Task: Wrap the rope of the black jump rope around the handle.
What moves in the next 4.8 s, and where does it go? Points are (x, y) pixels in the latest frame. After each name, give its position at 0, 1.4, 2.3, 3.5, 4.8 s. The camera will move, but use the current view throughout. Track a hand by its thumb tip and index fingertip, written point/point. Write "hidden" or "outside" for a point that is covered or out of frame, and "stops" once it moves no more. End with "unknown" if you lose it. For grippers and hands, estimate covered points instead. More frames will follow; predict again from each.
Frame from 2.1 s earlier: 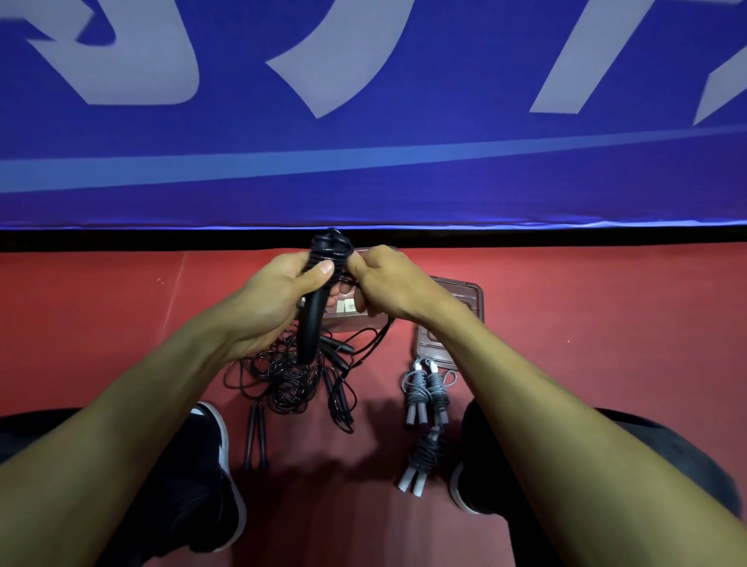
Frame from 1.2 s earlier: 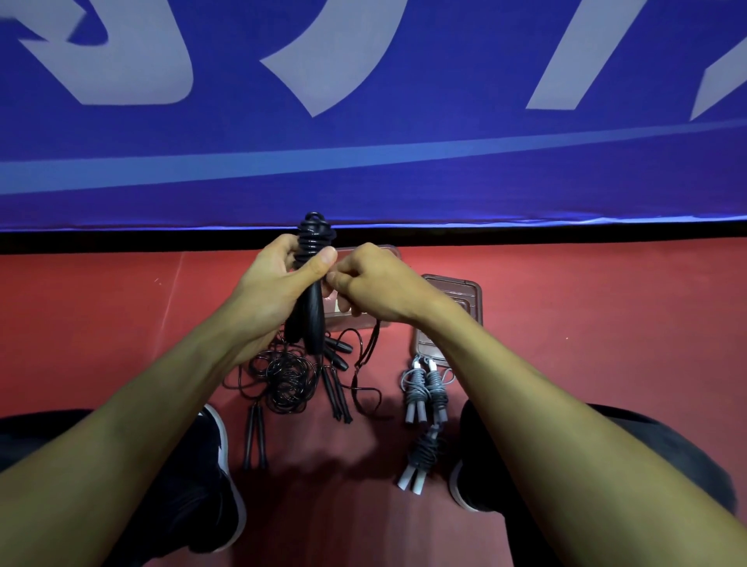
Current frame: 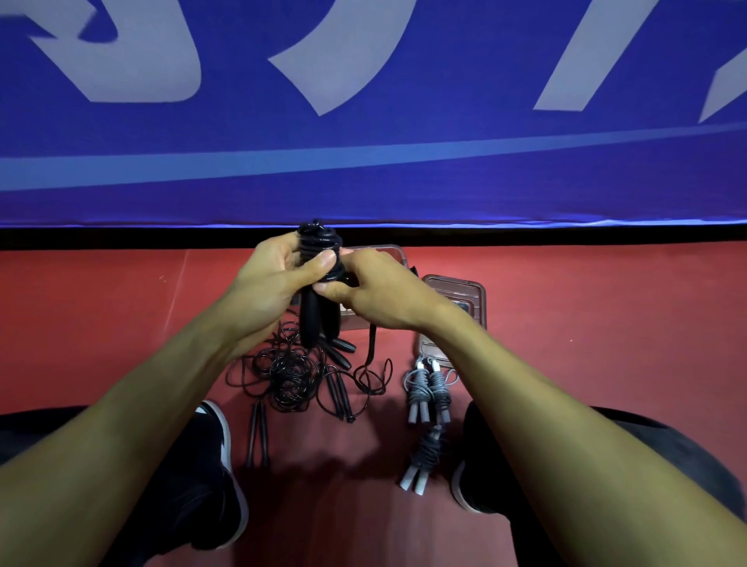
black jump rope with thick handles: (319, 278) (311, 277) (315, 253) (300, 254) (317, 272)
left hand: (334, 256)/(343, 248) (342, 249)/(305, 231) (338, 253)/(322, 250) (339, 257)/(331, 231) (355, 285)/(332, 248)
right hand: (316, 282)/(319, 284) (298, 292)/(343, 306) (320, 267)/(365, 294) (329, 276)/(351, 297) (340, 296)/(334, 300)

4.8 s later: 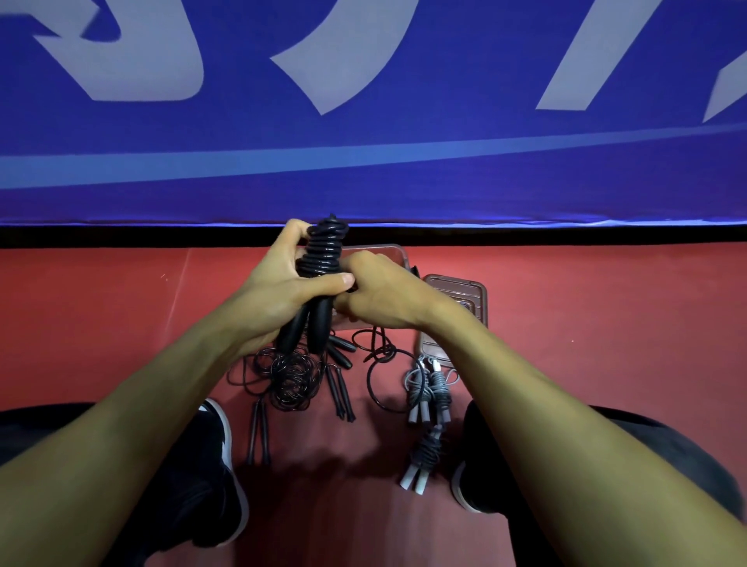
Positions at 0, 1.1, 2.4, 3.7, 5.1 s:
black jump rope with thick handles: (319, 271) (305, 257) (298, 250) (315, 249) (323, 261)
left hand: (356, 284)/(333, 247) (337, 254)/(321, 234) (333, 256)/(309, 222) (307, 227)/(321, 231) (319, 248)/(344, 242)
right hand: (341, 294)/(335, 299) (331, 277)/(350, 300) (324, 281)/(349, 303) (347, 272)/(363, 301) (337, 286)/(365, 310)

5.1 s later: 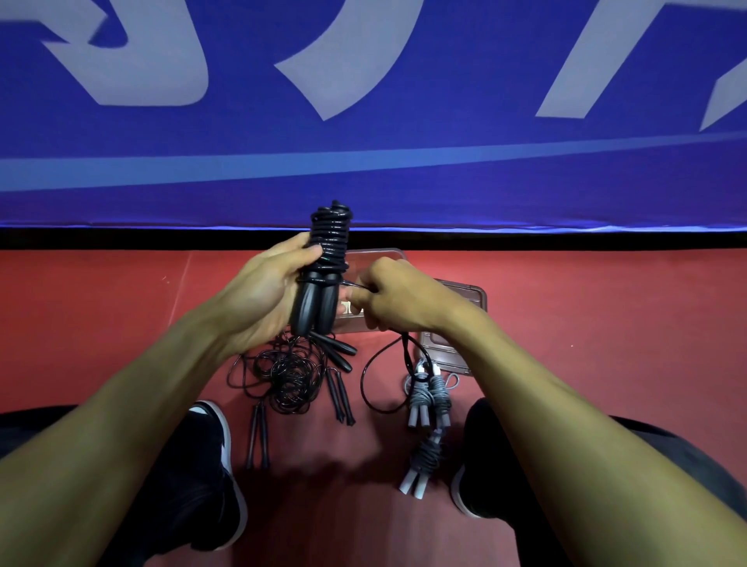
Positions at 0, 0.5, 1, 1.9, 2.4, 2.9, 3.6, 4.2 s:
black jump rope with thick handles: (324, 265) (329, 263) (330, 260) (338, 274) (328, 258) (298, 252) (314, 256) (322, 266)
left hand: (321, 252)/(345, 246) (349, 262)/(349, 256) (326, 246)/(345, 253) (361, 298)/(348, 258) (354, 261)/(346, 256) (332, 274)/(310, 231) (346, 269)/(337, 246) (332, 253)/(339, 256)
right hand: (338, 289)/(366, 314) (341, 297)/(350, 310) (335, 290)/(355, 311) (358, 297)/(351, 309) (349, 288)/(367, 310) (335, 276)/(346, 305) (344, 277)/(355, 309) (347, 271)/(349, 291)

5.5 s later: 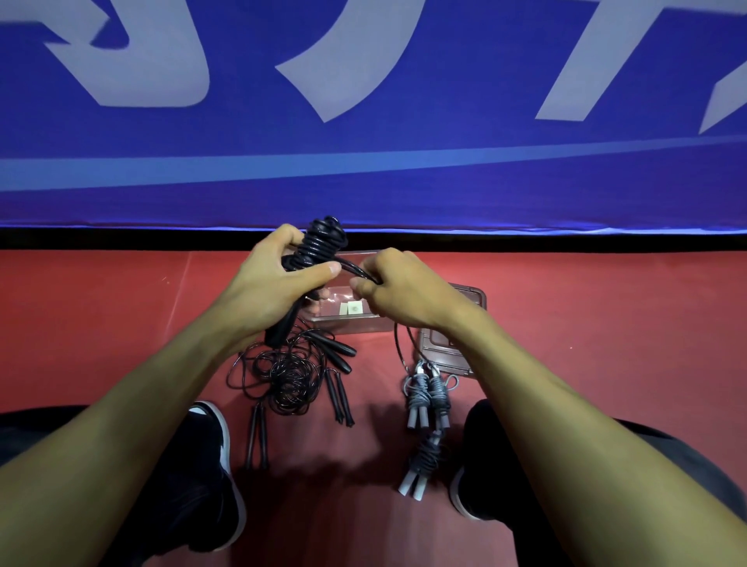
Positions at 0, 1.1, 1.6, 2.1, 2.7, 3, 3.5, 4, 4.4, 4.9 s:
black jump rope with thick handles: (306, 264) (312, 273) (306, 288) (299, 286) (303, 298) (307, 299) (311, 301) (307, 307) (316, 303) (321, 306)
left hand: (340, 268)/(318, 259) (351, 284)/(330, 260) (330, 265)/(333, 252) (336, 250)/(333, 256) (352, 284)/(327, 263) (352, 269)/(334, 257) (356, 273)/(344, 263) (350, 275)/(345, 265) stops
right hand: (350, 277)/(367, 296) (341, 283)/(361, 301) (346, 280)/(354, 300) (340, 277)/(348, 300) (343, 272)/(350, 301) (334, 270)/(347, 299) (345, 274)/(347, 300) (345, 282)/(345, 304) (349, 288)/(357, 307) (350, 287)/(359, 309)

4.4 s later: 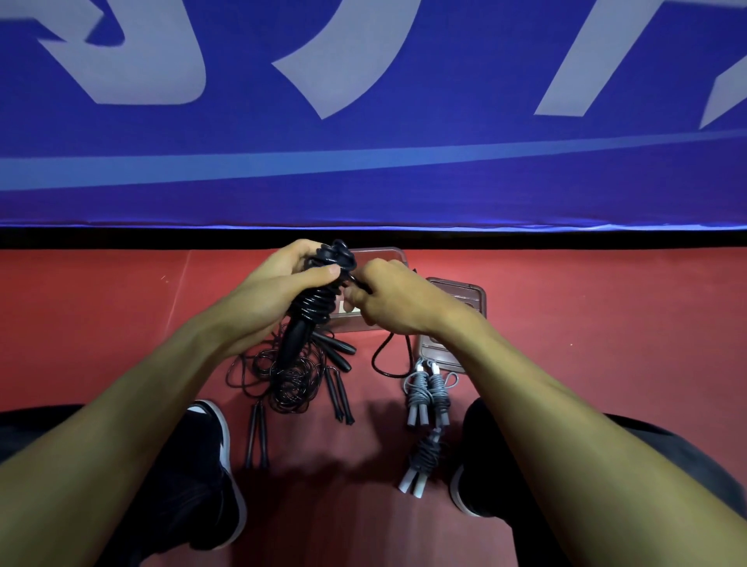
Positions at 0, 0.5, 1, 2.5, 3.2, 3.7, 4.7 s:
black jump rope with thick handles: (314, 300) (319, 304) (307, 308) (321, 306) (312, 297) (315, 320) (321, 315)
left hand: (338, 272)/(343, 262) (343, 274)/(341, 266) (362, 292)/(337, 252) (355, 280)/(357, 268) (343, 267)/(348, 263) (368, 316)/(350, 287) (362, 302)/(339, 278)
right hand: (347, 286)/(356, 305) (348, 285)/(357, 306) (347, 278)/(357, 308) (354, 271)/(369, 305) (349, 270)/(357, 302) (339, 276)/(359, 309) (352, 271)/(367, 307)

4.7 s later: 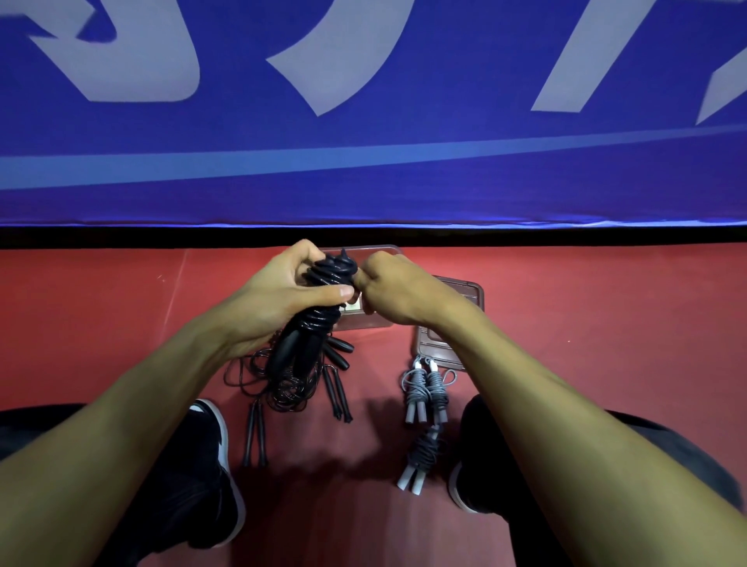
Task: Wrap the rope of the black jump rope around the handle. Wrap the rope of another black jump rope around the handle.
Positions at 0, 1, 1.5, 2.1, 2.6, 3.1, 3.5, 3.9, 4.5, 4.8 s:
black jump rope with thick handles: (316, 313) (307, 299) (350, 359) (370, 436) (379, 481) (368, 476) (360, 484) stops
left hand: (357, 299)/(335, 276) (348, 274)/(327, 258) (353, 307)/(374, 316) (366, 401)/(370, 411) (379, 441)/(384, 459) (370, 435)/(368, 439) (311, 430)/(312, 419) (316, 416)/(315, 405) (278, 448)/(254, 441) (279, 443)/(264, 442)
right hand: (347, 269)/(363, 305) (334, 295)/(346, 299) (354, 329)/(356, 338) (375, 423)/(383, 431) (394, 463)/(392, 469) (387, 432)/(389, 432) (348, 397)/(349, 393) (333, 407)/(343, 393) (324, 406)/(324, 403) (325, 407)/(319, 407)

